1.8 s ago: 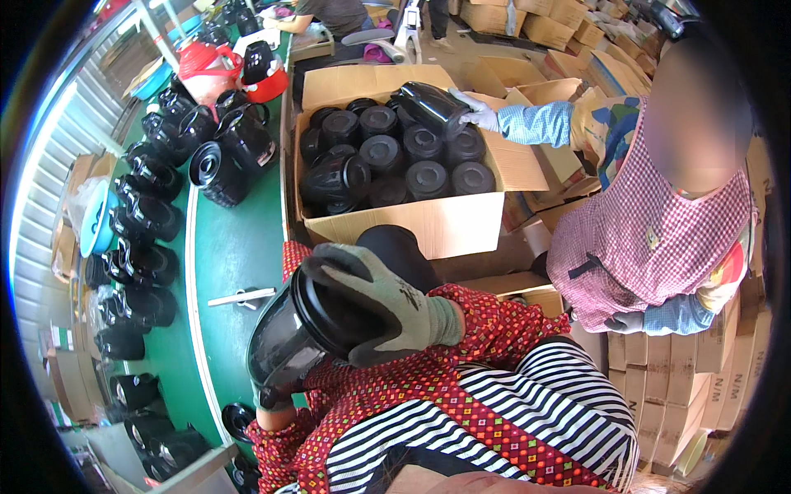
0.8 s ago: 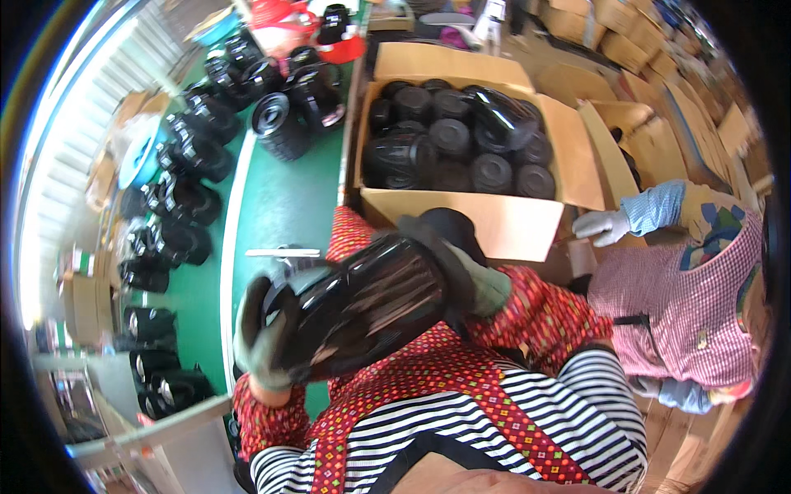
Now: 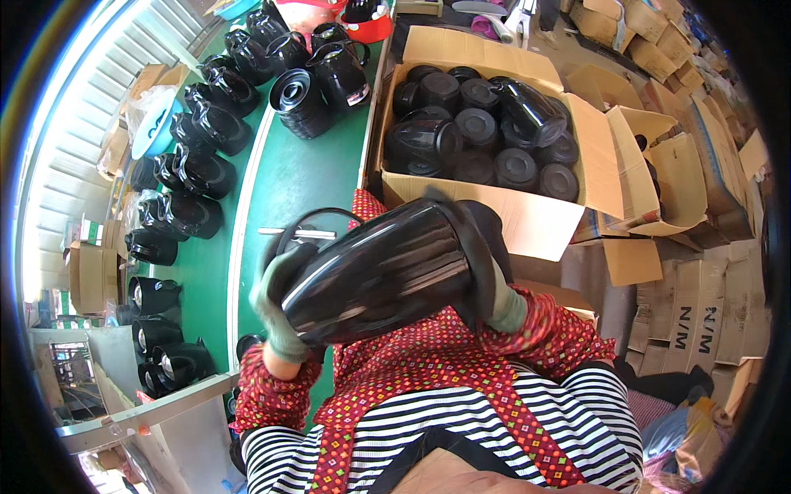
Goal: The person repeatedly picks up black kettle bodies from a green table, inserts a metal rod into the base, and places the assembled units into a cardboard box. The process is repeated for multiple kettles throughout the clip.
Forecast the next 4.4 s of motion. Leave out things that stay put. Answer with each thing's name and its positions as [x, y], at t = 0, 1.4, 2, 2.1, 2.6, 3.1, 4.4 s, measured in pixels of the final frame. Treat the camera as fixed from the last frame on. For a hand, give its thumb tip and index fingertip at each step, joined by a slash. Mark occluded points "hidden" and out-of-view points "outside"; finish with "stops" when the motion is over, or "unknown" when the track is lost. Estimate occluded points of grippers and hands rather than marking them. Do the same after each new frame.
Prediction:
glossy black kettle body: [377, 274] [405, 262] [434, 308] [429, 312] [420, 287] [420, 287] hidden
metal T-handle wrench: [298, 233] [298, 233] [298, 233] [301, 238] [309, 209] [398, 202] hidden
round black base cap: [467, 253] [480, 242] [446, 244] [440, 245] [410, 247] [410, 247] hidden
left hand: [329, 283]/[317, 248] [358, 271]/[349, 248] [306, 263]/[294, 223] [282, 254]/[273, 216] [286, 241]/[285, 212] [362, 242]/[369, 158] [416, 237]/[405, 167]
right hand: [451, 256]/[421, 208] [464, 212]/[444, 200] [385, 265]/[418, 247] [385, 264]/[410, 240] [407, 233]/[388, 211] [397, 190]/[388, 170] [412, 246]/[404, 212]

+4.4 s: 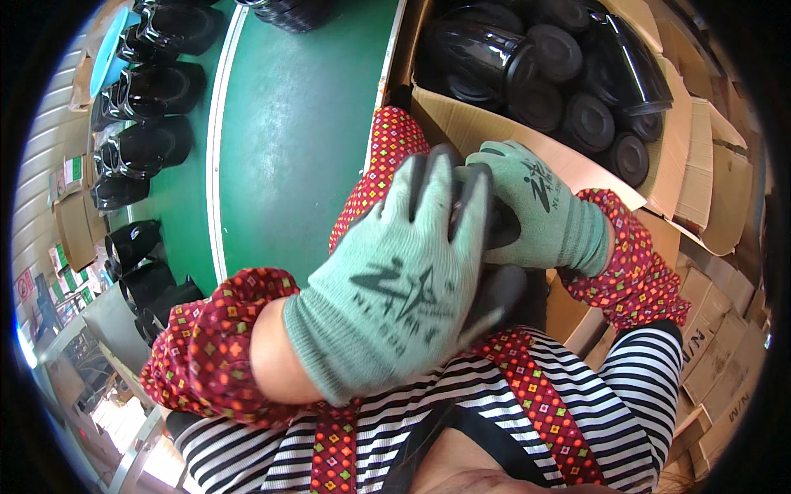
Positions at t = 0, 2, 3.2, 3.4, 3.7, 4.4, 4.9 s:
glossy black kettle body: hidden [179, 204] [139, 185] stops
glossy black kettle body: [134, 245] [134, 245] [150, 258] [161, 263] [247, 270] [418, 294] [337, 221]
left hand: [476, 284]/[485, 157] [184, 243]/[193, 232] [174, 265]/[156, 267] [201, 287]/[182, 288] [272, 328]/[237, 323] [376, 242]/[387, 207] [345, 242]/[347, 204]
right hand: [457, 254]/[455, 196] [349, 159]/[342, 143] [299, 245]/[269, 195] [236, 276]/[236, 191] [270, 272]/[274, 198] [504, 264]/[446, 183] [558, 111]/[585, 88]

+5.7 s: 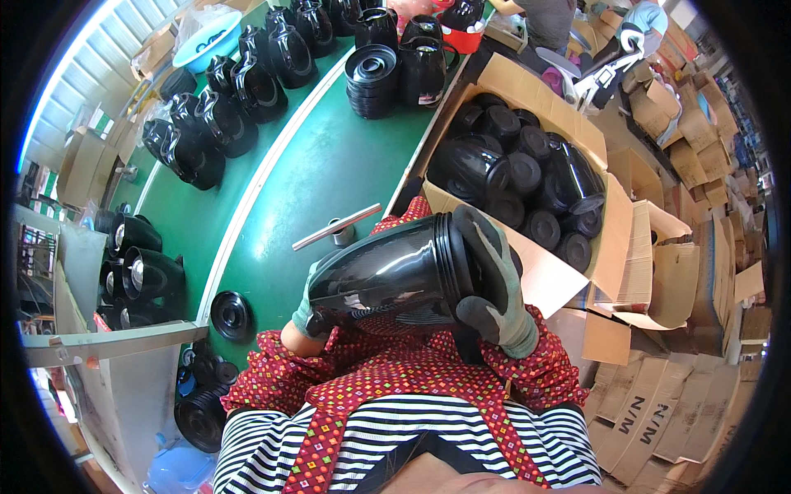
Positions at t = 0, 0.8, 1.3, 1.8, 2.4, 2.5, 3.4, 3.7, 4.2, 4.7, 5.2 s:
glossy black kettle body: [381, 278] [414, 289] [441, 330] [455, 355] [445, 350] [434, 328] [406, 293] [408, 290] [428, 278] [439, 321] [440, 294]
metal T-handle wrench: [337, 227] [337, 227] [337, 227] [337, 227] [337, 227] [337, 227] [337, 227] [337, 227] [337, 227] [337, 230] [410, 205]
round black base cap: [460, 269] [507, 293] [527, 322] [526, 348] [552, 377] [527, 338] hidden hidden hidden hidden [447, 233]
left hand: [378, 297]/[375, 260] [367, 287]/[361, 236] [386, 302]/[375, 250] [405, 306]/[416, 277] [394, 300]/[411, 255] [383, 304]/[391, 249] [373, 328]/[408, 275] [378, 332]/[409, 290] [409, 327]/[393, 276] [325, 254]/[324, 204] [360, 243]/[385, 202]
right hand: [451, 314]/[460, 217] [502, 276]/[469, 219] [525, 274]/[477, 238] [535, 293]/[483, 267] [498, 374]/[528, 300] [518, 315]/[514, 257] [428, 338]/[415, 292] [428, 334]/[410, 297] [496, 275]/[473, 252] [437, 278]/[447, 264] [451, 227]/[440, 185]

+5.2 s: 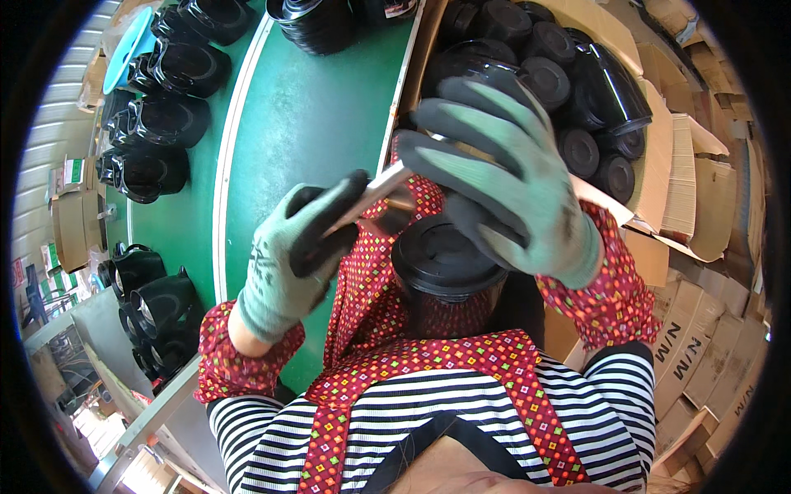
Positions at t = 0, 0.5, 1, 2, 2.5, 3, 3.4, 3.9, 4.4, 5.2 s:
glossy black kettle body: [450, 296] [450, 296] [450, 296] [450, 296] [450, 296] [450, 296] [450, 287] [287, 225] [133, 204] [134, 184]
metal T-handle wrench: [381, 195] [463, 198] [442, 237] [449, 236] [453, 235] [450, 221] [327, 191] [322, 198] [315, 208] [315, 208]
left hand: [338, 238]/[354, 178] [544, 303]/[567, 248] [530, 334]/[557, 281] [468, 255]/[461, 161] [417, 237]/[436, 197] [423, 204]/[431, 174] [317, 215]/[305, 200] [289, 323]/[276, 269] [136, 205]/[142, 209] [173, 280]/[151, 292]
right hand: [453, 209]/[422, 154] [440, 200]/[422, 184] [405, 233]/[397, 232] [459, 249]/[460, 197] [453, 245]/[451, 176] [472, 230]/[469, 163] [463, 268]/[467, 227] [362, 117]/[316, 139] [347, 222]/[325, 196] [337, 223]/[320, 207]

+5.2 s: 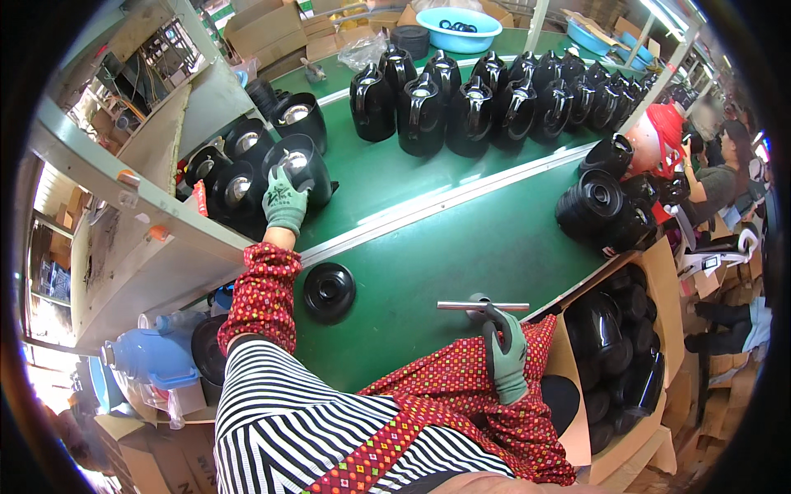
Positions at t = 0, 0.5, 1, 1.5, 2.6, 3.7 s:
glossy black kettle body: [297, 170] [503, 284] [524, 425] [523, 363] [541, 389] [529, 420]
round black base cap: hidden hidden [648, 393] [632, 360] [603, 424] [586, 486]
left hand: [310, 187]/[283, 163] [451, 320]/[454, 309] [506, 377]/[520, 348] [519, 356]/[517, 340] [504, 385]/[517, 359] [502, 395]/[525, 371]
right hand: [487, 327]/[490, 309] [534, 316]/[535, 281] [557, 448]/[561, 406] [604, 362]/[630, 341] [569, 442]/[605, 387] [539, 457]/[598, 426]

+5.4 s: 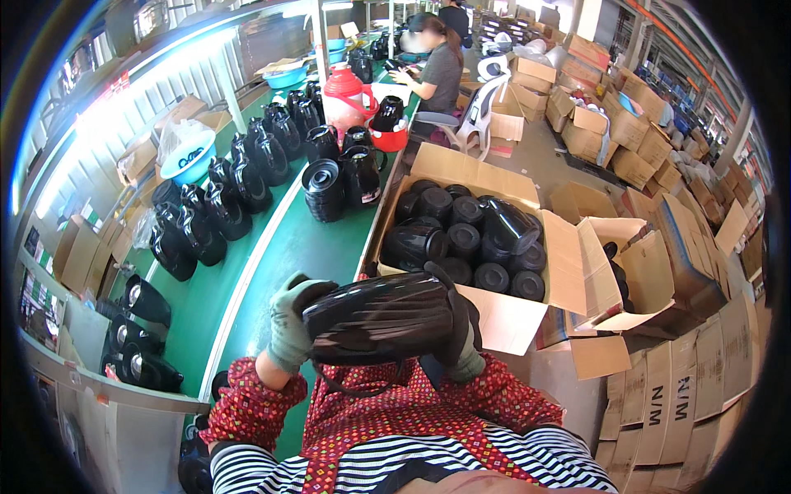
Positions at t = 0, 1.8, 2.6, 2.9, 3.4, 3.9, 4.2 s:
glossy black kettle body: [377, 321] [406, 347] [399, 329] stops
metal T-handle wrench: [307, 309] [307, 309] [376, 283] [380, 288] [386, 298] hidden hidden
round black base cap: [451, 315] [412, 310] [389, 282] [389, 282] [389, 282] hidden hidden
left hand: [338, 313]/[335, 290] [336, 359]/[326, 315] [349, 291]/[359, 257] [392, 293]/[411, 264] [450, 327]/[454, 299] [392, 262]/[396, 248] [388, 305]/[381, 267]
right hand: [451, 297]/[421, 273] [421, 291]/[416, 299] [379, 272]/[369, 252] [382, 288]/[374, 278] [380, 304]/[367, 294] [398, 315]/[385, 290] [385, 315]/[382, 288]

